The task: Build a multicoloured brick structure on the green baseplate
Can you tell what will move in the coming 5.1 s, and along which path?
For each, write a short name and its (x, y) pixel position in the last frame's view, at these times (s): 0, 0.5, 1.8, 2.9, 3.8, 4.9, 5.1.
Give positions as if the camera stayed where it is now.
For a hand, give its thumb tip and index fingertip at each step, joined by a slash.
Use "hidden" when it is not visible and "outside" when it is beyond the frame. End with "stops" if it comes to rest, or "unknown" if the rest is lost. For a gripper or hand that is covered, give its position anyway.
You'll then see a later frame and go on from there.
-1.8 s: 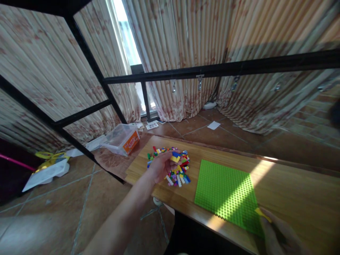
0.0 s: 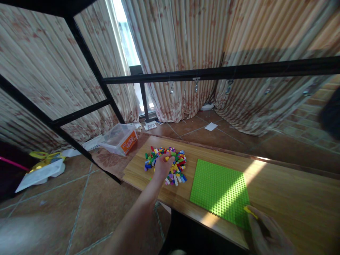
long yellow brick: (250, 212) (251, 212) (249, 211) (264, 227) outside (238, 201) (233, 195)
long yellow brick: (167, 159) hidden (171, 165) (211, 201) (256, 225) (201, 185) (198, 182)
green baseplate: (219, 189) (219, 189) (219, 189) (232, 200) (272, 220) (220, 186) (215, 183)
left hand: (175, 158)/(174, 156) (177, 161)/(176, 168) (181, 162)/(179, 166) (212, 204)/(216, 200) (258, 227)/(261, 223) (204, 188)/(206, 185) (201, 185)/(204, 181)
right hand: (250, 218)/(248, 210) (249, 218)/(247, 209) (249, 218)/(248, 209) (268, 234)/(259, 222) outside/(312, 249) (237, 202)/(233, 197) (233, 197)/(229, 192)

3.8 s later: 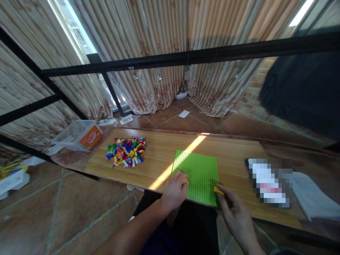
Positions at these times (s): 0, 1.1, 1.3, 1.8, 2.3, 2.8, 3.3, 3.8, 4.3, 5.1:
long yellow brick: (218, 191) (178, 169) (175, 166) (168, 153) (171, 154) (171, 154) (171, 154) (171, 154) (168, 153) hidden
long yellow brick: (185, 182) (154, 164) (152, 162) (158, 150) (162, 150) stops
green baseplate: (195, 176) (167, 161) (164, 160) stops
left hand: (186, 183)/(190, 180) (155, 165)/(158, 163) (153, 164)/(156, 160) (157, 152)/(160, 148) (162, 151)/(164, 149) (164, 149)/(164, 151) (158, 151)/(163, 149) (159, 153)/(162, 151) (154, 153)/(161, 149) (158, 149)/(161, 150)
right hand: (219, 195)/(216, 188) (175, 170)/(176, 168) (173, 167)/(174, 165) (168, 155)/(167, 149) (170, 155)/(169, 150) (170, 155)/(168, 152) (170, 155)/(169, 150) (168, 155)/(168, 150) (163, 151)/(163, 150) (162, 151)/(163, 150)

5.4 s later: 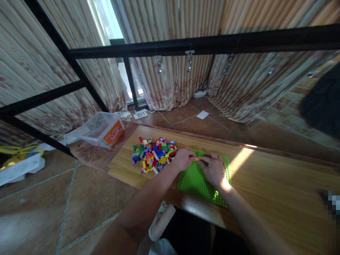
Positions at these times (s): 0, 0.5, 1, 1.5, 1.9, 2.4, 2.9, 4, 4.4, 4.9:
left hand: (194, 158)/(196, 159) (192, 159)/(195, 163) (192, 162)/(196, 163) (181, 171)/(184, 160) (155, 176)/(157, 169) (159, 169)/(162, 166) (164, 165)/(161, 164) (157, 164)/(160, 162) (162, 165)/(163, 164) (163, 160)/(164, 162)

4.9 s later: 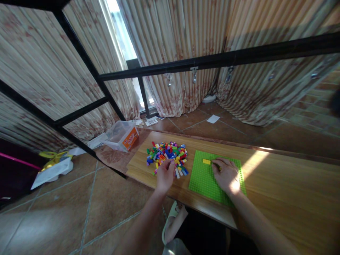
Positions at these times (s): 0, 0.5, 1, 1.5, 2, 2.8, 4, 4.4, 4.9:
small purple brick: (173, 161) (175, 159) (208, 162) (214, 162) (212, 163) (210, 163) (217, 165) stops
left hand: (175, 161)/(176, 163) (177, 161)/(178, 158) (207, 162)/(209, 160) (204, 161)/(207, 157) (201, 164)/(204, 157) (204, 169)/(209, 163) (204, 172)/(212, 163) (205, 172)/(214, 162) (209, 171)/(215, 164)
right hand: (214, 164)/(212, 163) (214, 164)/(211, 163) (217, 165)/(213, 160) (214, 162)/(212, 161) (213, 162)/(211, 162) (213, 162)/(211, 163) (220, 164)/(219, 163) stops

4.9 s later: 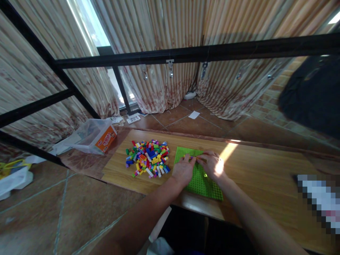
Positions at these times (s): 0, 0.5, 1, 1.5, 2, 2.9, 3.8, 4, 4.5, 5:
long yellow brick: (197, 159) (198, 160) (205, 162) stops
left hand: (189, 167)/(195, 159) (190, 169)/(195, 160) (185, 169)/(187, 159) (186, 169)/(187, 158) (172, 163)/(172, 152) (166, 157)/(168, 151) (198, 169)/(193, 157) (199, 170)/(192, 157) (194, 169)/(192, 160) (194, 169)/(193, 161)
right hand: (198, 159)/(198, 158) (199, 159)/(199, 158) (207, 161)/(204, 159) (201, 161)/(199, 160) (208, 165)/(205, 163) (211, 165)/(209, 163) stops

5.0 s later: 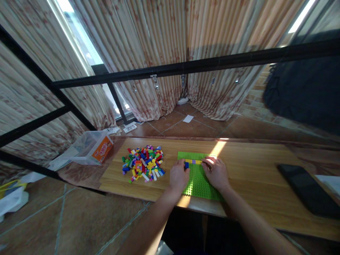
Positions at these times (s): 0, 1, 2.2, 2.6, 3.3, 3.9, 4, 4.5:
left hand: (187, 170)/(186, 162) (186, 171)/(189, 169) (188, 166)/(183, 168) (188, 166)/(183, 168) (188, 168)/(185, 161) (200, 180)/(190, 162) (200, 180)/(191, 162) (147, 166)/(142, 153)

